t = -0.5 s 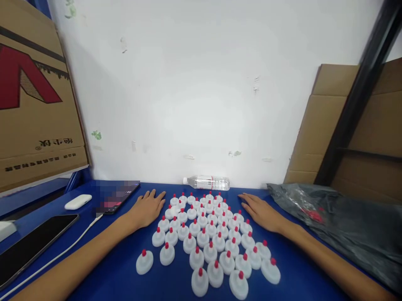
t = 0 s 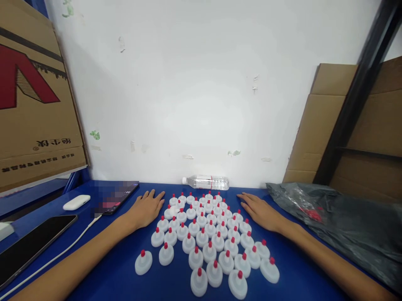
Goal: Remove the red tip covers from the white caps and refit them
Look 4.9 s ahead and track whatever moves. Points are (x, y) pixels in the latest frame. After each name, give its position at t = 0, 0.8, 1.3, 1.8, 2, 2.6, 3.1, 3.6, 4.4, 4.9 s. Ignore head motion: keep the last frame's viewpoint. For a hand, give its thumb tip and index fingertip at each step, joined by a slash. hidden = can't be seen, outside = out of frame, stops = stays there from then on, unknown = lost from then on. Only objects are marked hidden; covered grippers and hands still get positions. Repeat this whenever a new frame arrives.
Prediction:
left hand: (163, 206)/(163, 195) (162, 206)/(163, 195) (163, 206)/(163, 195) (162, 206)/(163, 195) (163, 206)/(163, 195) (162, 206)/(163, 195) (139, 186)/(130, 174) (98, 201)/(85, 199) unknown

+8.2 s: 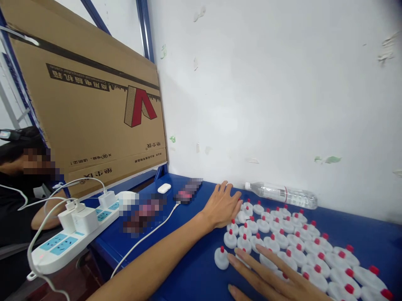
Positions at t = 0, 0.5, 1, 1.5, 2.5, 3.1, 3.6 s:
white cap with red tip: hidden hidden hidden hidden (232, 185) (233, 198) (235, 189)
left hand: (242, 203)/(239, 196) (241, 201)/(239, 194) (240, 198)/(242, 196) (245, 202)/(245, 203) (242, 189)/(244, 180) (248, 198)/(246, 196) (248, 191)/(248, 182)
right hand: (254, 295)/(229, 281) (268, 280)/(247, 259) (380, 222)/(377, 228) (359, 228)/(375, 248) (380, 218)/(373, 229) (337, 293)/(311, 244) (293, 287)/(279, 238)

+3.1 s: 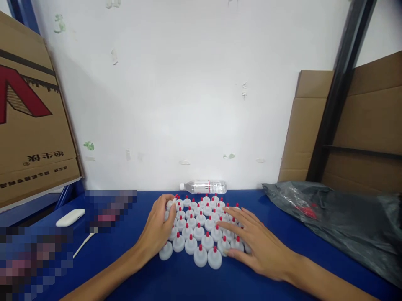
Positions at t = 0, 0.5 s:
white cap with red tip: (170, 205) (170, 195)
left hand: (174, 204)/(175, 202) (172, 197)/(173, 188)
right hand: (228, 256)/(218, 226) (202, 271)/(195, 232)

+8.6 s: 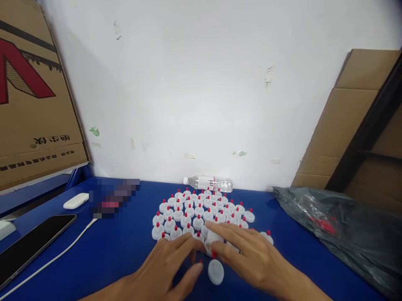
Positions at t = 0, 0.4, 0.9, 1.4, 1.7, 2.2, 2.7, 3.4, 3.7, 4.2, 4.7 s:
white cap with red tip: (214, 239) (210, 253) (234, 238) (247, 215) hidden hidden hidden hidden hidden hidden hidden
white cap with red tip: hidden hidden hidden hidden hidden hidden hidden (227, 229) (227, 224) (216, 247) (202, 266)
small red tip cover: (214, 254) hidden hidden hidden hidden hidden hidden (197, 261) (197, 262) (198, 262) hidden
left hand: (198, 267)/(206, 257) (196, 263)/(199, 271) (199, 259)/(199, 275) (190, 256)/(185, 277) (194, 256)/(205, 261) (194, 258)/(211, 255) (196, 256)/(207, 262) (195, 264)/(210, 261) (195, 265)/(209, 261) (196, 269)/(207, 240) (203, 276)/(208, 248)
right hand: (222, 249)/(212, 245) (211, 260)/(201, 256) (207, 261)/(202, 252) (240, 205)/(236, 207) (227, 222)/(228, 222) (220, 234)/(221, 237) (228, 218)/(230, 225) (226, 220)/(225, 226) (229, 217)/(221, 213) (225, 256)/(210, 257) (212, 295)/(203, 263)

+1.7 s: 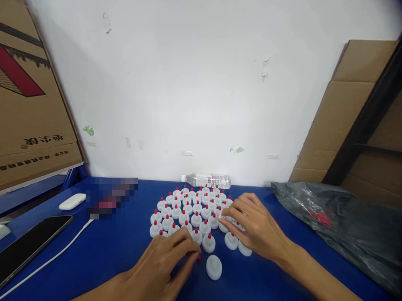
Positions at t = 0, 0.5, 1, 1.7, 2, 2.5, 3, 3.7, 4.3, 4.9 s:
white cap with red tip: hidden hidden hidden (225, 225) (224, 221) (213, 244) (198, 263) (198, 267) (211, 274) (210, 283)
small red tip cover: hidden hidden hidden hidden hidden hidden (197, 267) (188, 277) (197, 268) (195, 277)
left hand: (191, 253)/(202, 258) (192, 255)/(208, 252) (194, 253)/(205, 258) (193, 261)/(208, 257) (193, 262)/(206, 257) (193, 266)/(204, 237) (199, 273)/(205, 245) (201, 266)/(191, 265) (187, 276)/(198, 256) (197, 283)/(192, 285)
right hand: (224, 218)/(225, 219) (218, 230)/(219, 233) (225, 214)/(227, 221) (224, 217)/(223, 222) (227, 213)/(219, 209) (221, 253)/(207, 253) (207, 292)/(199, 260) (193, 286)/(189, 264) (204, 272)/(196, 253) (197, 284)/(204, 272)

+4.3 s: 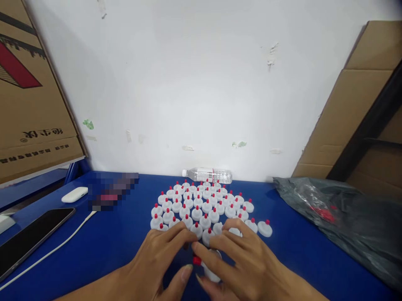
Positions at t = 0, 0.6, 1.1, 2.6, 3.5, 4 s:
white cap with red tip: (210, 268) (209, 276) (207, 275) (215, 249) (233, 201) hidden
small red tip cover: (197, 261) (194, 270) hidden hidden hidden (194, 252)
left hand: (186, 268)/(197, 249) (197, 276)/(191, 277) (191, 270)/(191, 289) (199, 262)/(193, 281) (188, 251)/(190, 265) (191, 246)/(209, 239)
right hand: (204, 266)/(195, 246) (197, 277)/(203, 265) (195, 275)/(198, 259) (205, 262)/(201, 252) (232, 202)/(228, 194) (224, 221)/(231, 219)

